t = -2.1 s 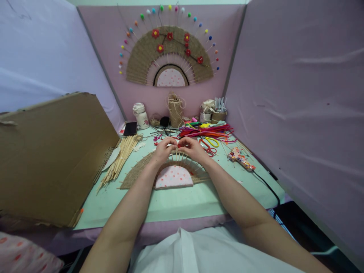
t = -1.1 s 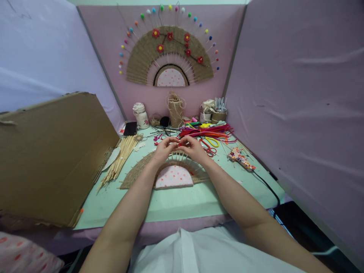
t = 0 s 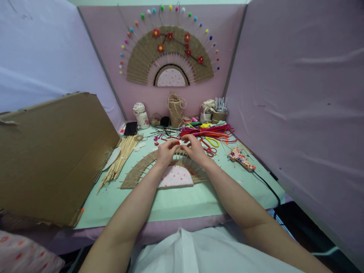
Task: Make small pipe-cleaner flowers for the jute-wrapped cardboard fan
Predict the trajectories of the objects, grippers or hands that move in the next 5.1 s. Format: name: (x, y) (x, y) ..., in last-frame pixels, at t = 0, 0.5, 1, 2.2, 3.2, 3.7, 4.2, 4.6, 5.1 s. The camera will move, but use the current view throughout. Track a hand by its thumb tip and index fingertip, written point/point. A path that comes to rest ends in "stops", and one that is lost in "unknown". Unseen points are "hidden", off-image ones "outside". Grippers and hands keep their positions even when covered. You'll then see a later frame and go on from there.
red pipe-cleaner piece: (178, 143) (178, 142) (181, 144) (178, 149) (179, 143) (180, 144) (180, 146) (179, 146) (178, 151)
left hand: (179, 145)/(180, 143) (180, 144)/(179, 141) (181, 148)/(181, 144) (174, 139)/(180, 139) (178, 144)/(176, 142) (179, 145)/(177, 144) (180, 146)/(178, 145) (180, 146)/(178, 145) (177, 151)/(177, 148)
right hand: (182, 145)/(181, 140) (182, 144)/(181, 140) (185, 144)/(180, 142) (179, 150)/(176, 148) (182, 142)/(181, 142) (182, 143)/(182, 145) (182, 145)/(182, 147) (181, 145)/(182, 144) (178, 150)/(180, 149)

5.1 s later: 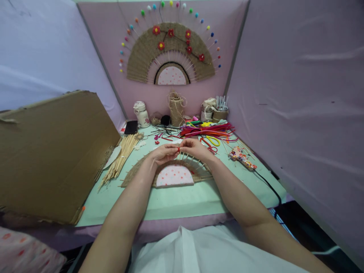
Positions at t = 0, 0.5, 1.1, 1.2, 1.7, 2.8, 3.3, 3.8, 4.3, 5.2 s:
red pipe-cleaner piece: (179, 149) (177, 146) (178, 147) (178, 147) (178, 146) (171, 142) (154, 138) (151, 139) hidden hidden
red pipe-cleaner piece: (175, 136) (175, 136) (175, 136) (175, 136) (175, 136) (175, 136) (175, 136) (175, 136) (175, 136) (166, 131)
left hand: (178, 150)/(178, 147) (177, 147)/(177, 145) (177, 148)/(177, 146) (177, 148)/(177, 146) (177, 147)/(177, 145) (170, 140)/(170, 140) (152, 135)/(151, 135) (149, 135)/(148, 135) (134, 130)/(137, 135) (141, 134)/(141, 135)
right hand: (179, 148)/(180, 148) (180, 146)/(177, 147) (181, 146)/(179, 148) (181, 147)/(179, 149) (181, 146)/(179, 148) (188, 142)/(185, 142) (178, 140)/(175, 141) (181, 140)/(176, 140) (182, 132)/(180, 132) (168, 133)/(167, 131)

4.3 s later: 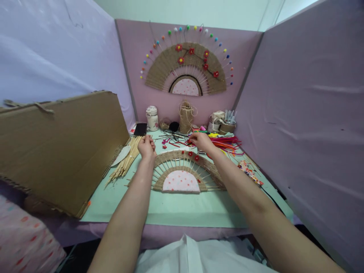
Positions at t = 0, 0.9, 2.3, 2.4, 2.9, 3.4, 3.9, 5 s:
red pipe-cleaner piece: (185, 144) (175, 137) (182, 143) (184, 143) (186, 149) (193, 148) (195, 148) (191, 154)
red pipe-cleaner piece: (175, 145) hidden (180, 154) (179, 154) (175, 155) (172, 160) (185, 178) (185, 178)
left hand: (148, 132)/(149, 137) (152, 137)/(153, 138) (184, 147)/(182, 143) (183, 147)/(183, 144) (184, 146)/(184, 149) (185, 151)/(186, 156) (189, 165)/(191, 162) (189, 156)/(190, 155)
right hand: (191, 139)/(189, 139) (177, 139)/(176, 137) (188, 147)/(187, 146) (188, 146)/(187, 145) (188, 151)/(186, 151) (196, 151)/(195, 152) (196, 150)/(195, 151) (194, 156)/(192, 157)

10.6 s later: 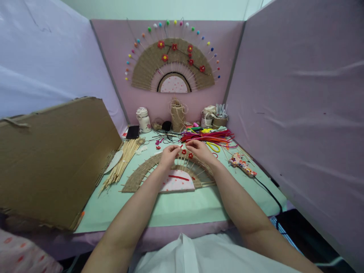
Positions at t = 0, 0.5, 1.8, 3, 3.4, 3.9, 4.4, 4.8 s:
red pipe-cleaner piece: (183, 146) (184, 149) (184, 155) (184, 156) (184, 157) (184, 156) (183, 151) (182, 150)
left hand: (181, 148)/(181, 149) (183, 149)/(184, 150) (186, 152)/(183, 150) (182, 155)/(183, 153) (185, 155)/(183, 154) (187, 153)/(185, 154) (183, 149)/(180, 150) (181, 147)/(180, 146)
right hand: (187, 147)/(186, 147) (184, 148)/(184, 150) (186, 153)/(185, 156) (185, 154)/(184, 155) (184, 155)/(182, 155) (184, 151)/(184, 154) stops

